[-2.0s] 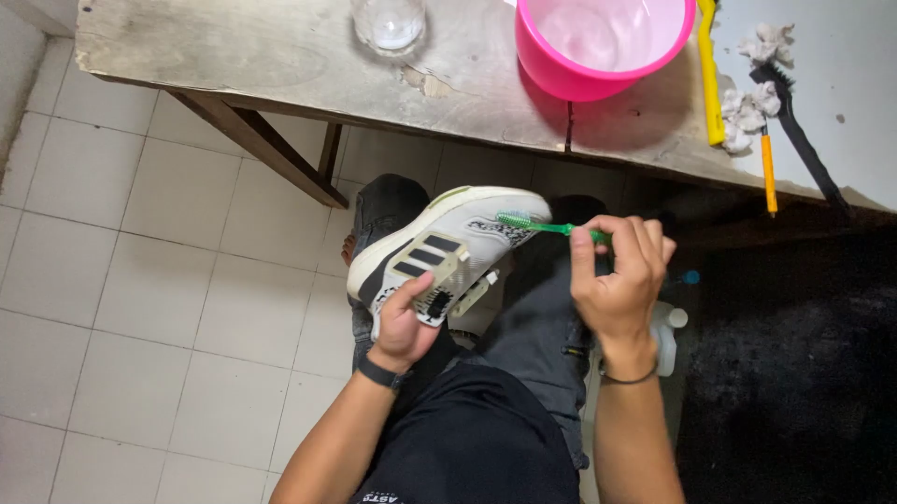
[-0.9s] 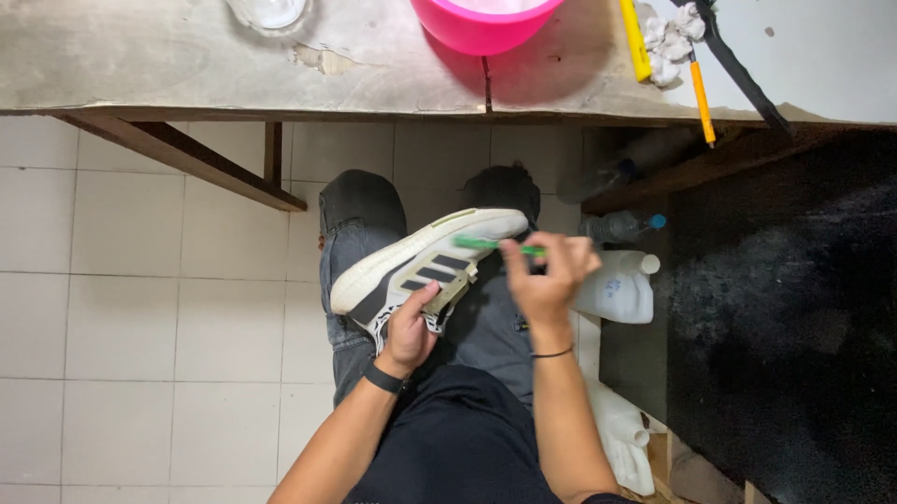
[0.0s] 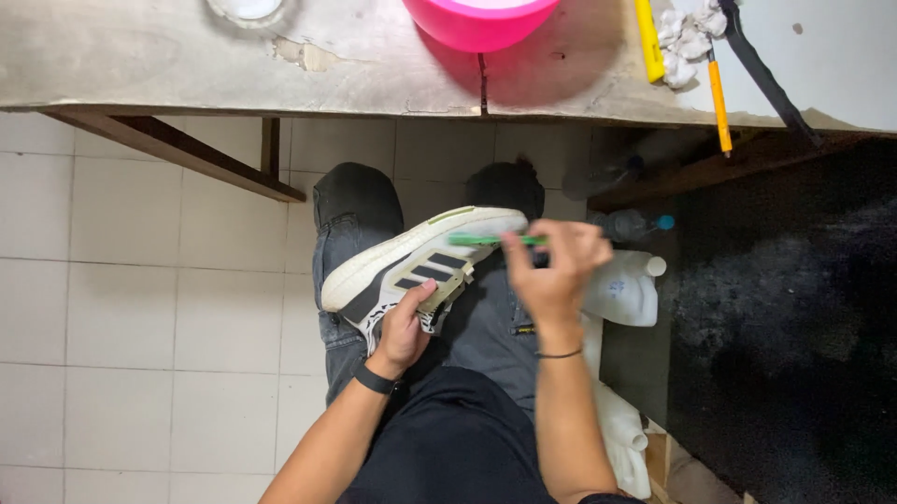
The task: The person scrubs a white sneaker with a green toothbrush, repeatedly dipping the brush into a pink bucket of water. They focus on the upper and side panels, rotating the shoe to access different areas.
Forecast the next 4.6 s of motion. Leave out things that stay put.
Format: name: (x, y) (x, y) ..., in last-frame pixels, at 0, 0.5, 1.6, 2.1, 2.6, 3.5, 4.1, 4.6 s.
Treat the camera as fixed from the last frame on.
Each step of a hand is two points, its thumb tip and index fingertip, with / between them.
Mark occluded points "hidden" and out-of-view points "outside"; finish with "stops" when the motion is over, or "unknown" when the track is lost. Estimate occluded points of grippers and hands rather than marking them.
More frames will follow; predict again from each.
white sneaker with black stripes: (418, 269) (417, 269) (418, 265) (418, 267) (419, 266) (416, 261) (377, 262) (365, 247)
green toothbrush: (502, 241) (518, 233) (550, 237) (483, 243) (520, 227) (564, 225) outside outside
left hand: (409, 285)/(424, 285) (419, 282)/(433, 284) (414, 293)/(424, 280) (423, 296)/(427, 278) (419, 280)/(434, 272) (409, 288)/(422, 274) (314, 287)/(360, 245) (307, 275)/(353, 233)
right hand: (504, 230)/(526, 241) (522, 224)/(536, 236) (545, 226)/(557, 239) (485, 233)/(507, 246) (521, 220)/(544, 230) (569, 220)/(591, 232) outside outside

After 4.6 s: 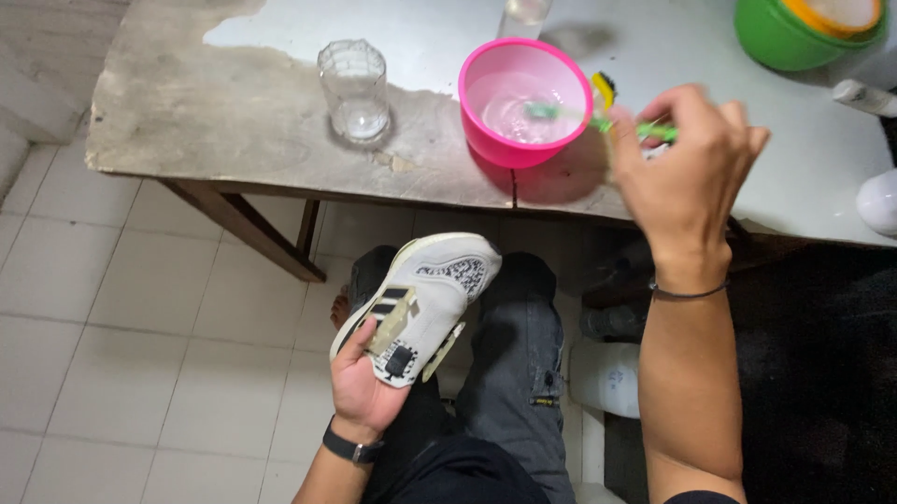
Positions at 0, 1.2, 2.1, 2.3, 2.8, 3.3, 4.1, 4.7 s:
white sneaker with black stripes: (416, 301) (423, 310) (440, 355) (452, 358) (463, 332) (458, 287) stops
green toothbrush: (603, 123) (486, 291) (544, 332) (584, 328) (564, 299) (559, 248) (523, 245) (568, 239)
left hand: (372, 319)/(406, 291) (397, 315)/(426, 298) (411, 380)/(439, 345) (421, 382)/(454, 355) (432, 358)/(464, 328) (423, 319)/(446, 287) (431, 324)/(449, 290) (432, 328)/(447, 291)
right hand: (609, 112)/(646, 121) (485, 285)/(516, 294) (546, 328)/(570, 346) (592, 325)/(615, 344) (569, 295)/(592, 310) (567, 246)/(592, 264) (524, 238)/(560, 251) (569, 230)/(600, 252)

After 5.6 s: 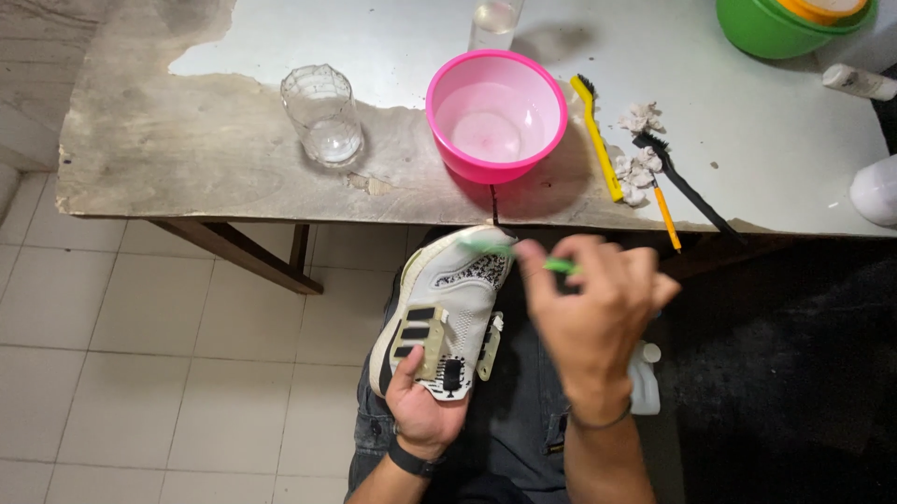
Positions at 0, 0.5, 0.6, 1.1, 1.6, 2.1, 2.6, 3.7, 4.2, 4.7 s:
white sneaker with black stripes: (440, 309) (443, 309) (444, 305) (446, 307) (447, 307) (447, 307) (443, 306) (464, 343) (468, 338) (472, 338)
green toothbrush: (521, 256) (535, 266) (506, 276) (521, 273) (543, 263) (558, 245) (538, 111) (555, 338) (582, 314) (592, 302)
left hand: (417, 347)/(432, 307) (375, 329)/(423, 299) (384, 323)/(422, 297) (384, 325)/(420, 299) (384, 325)/(422, 299) (384, 326)/(418, 298) (381, 326)/(418, 297) (403, 325)/(452, 322) (405, 315)/(458, 313) (407, 313)/(458, 311)
right hand: (518, 250)/(555, 264) (541, 259)/(576, 272) (503, 273)/(543, 278) (527, 268)/(564, 275) (550, 254)/(586, 266) (567, 236)/(602, 251) (534, 94)/(583, 72) (556, 330)/(588, 336) (579, 308)/(607, 316) (590, 296)/(618, 302)

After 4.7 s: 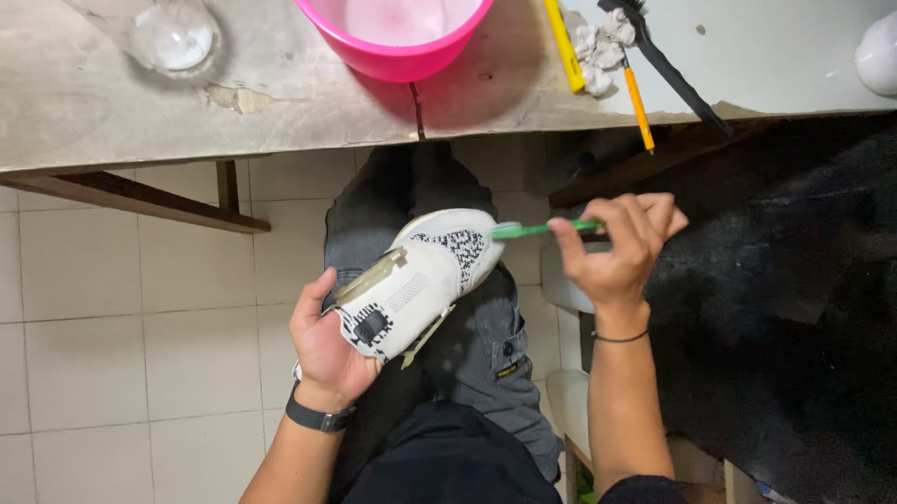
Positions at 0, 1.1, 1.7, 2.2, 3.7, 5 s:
white sneaker with black stripes: (416, 284) (419, 289) (418, 285) (419, 288) (394, 280) (411, 283)
green toothbrush: (552, 228) (515, 256) (544, 245) (514, 262) (501, 253) (524, 238)
left hand: (333, 267)/(398, 254) (338, 277)/(404, 260) (339, 276)/(403, 261) (341, 279)/(403, 264) (320, 219)/(378, 235) (339, 253)/(402, 250)
right hand: (549, 222)/(581, 224) (513, 245)/(549, 244) (544, 241)/(577, 236) (510, 262)/(544, 245) (506, 240)/(533, 244) (523, 228)/(558, 227)

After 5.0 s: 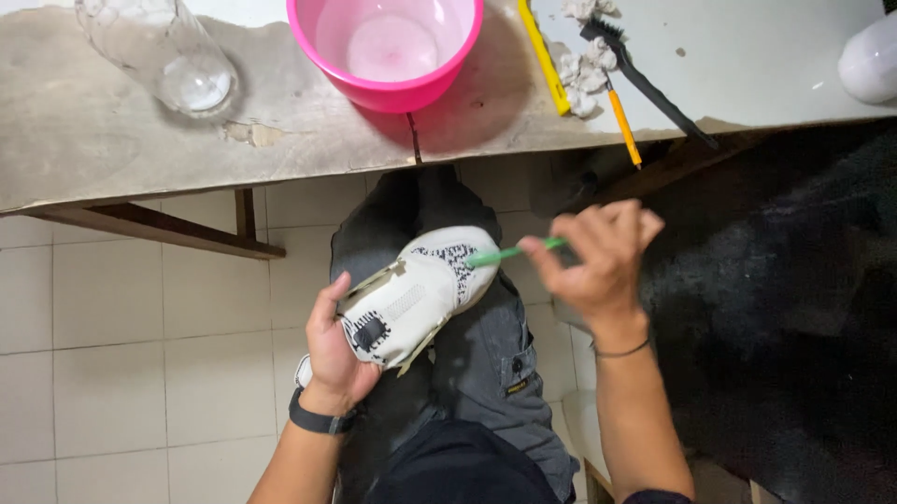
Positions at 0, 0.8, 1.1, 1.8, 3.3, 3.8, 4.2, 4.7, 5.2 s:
white sneaker with black stripes: (413, 295) (415, 296) (413, 295) (412, 297) (404, 300) stops
green toothbrush: (521, 249) (521, 252) (532, 248) (517, 263) (494, 281) (526, 63) outside outside (504, 247)
left hand: (344, 267)/(405, 264) (347, 273)/(401, 267) (350, 271)/(403, 263) (347, 275)/(397, 265) (343, 280)/(391, 272) (348, 289)/(404, 278) (342, 291)/(398, 277) stops
right hand: (521, 239)/(555, 238) (521, 240)/(556, 242) (532, 239)/(567, 243) (519, 252)/(549, 260) (489, 272)/(524, 274) (552, 39)/(614, 68) outside outside (504, 240)/(547, 239)

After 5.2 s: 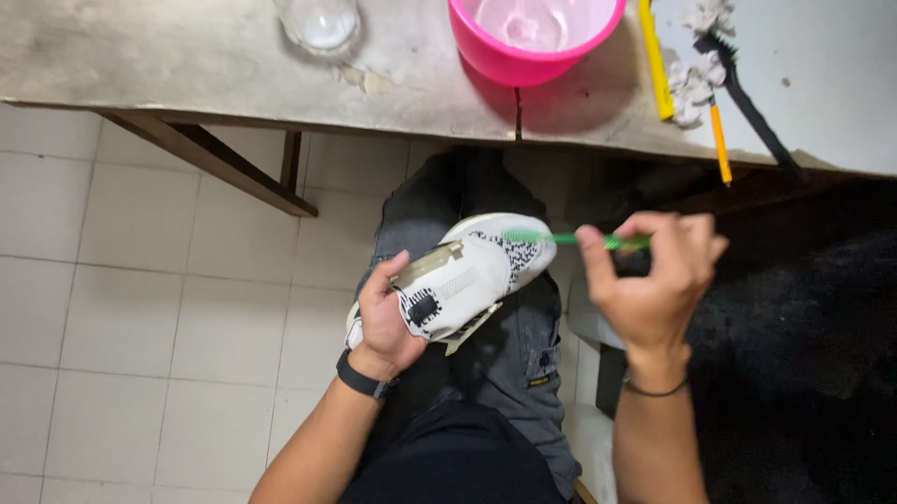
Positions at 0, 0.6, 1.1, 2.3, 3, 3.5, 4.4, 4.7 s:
green toothbrush: (577, 239) (512, 278) (486, 279) (522, 250) (470, 272) (510, 271) (507, 284) (504, 285)
right hand: (580, 232)/(623, 239) (512, 271)/(542, 280) (484, 274)/(517, 278) (520, 249)/(551, 247) (468, 269)/(498, 259) (505, 263)/(534, 269) (502, 282)/(532, 284) (500, 285)/(530, 285)

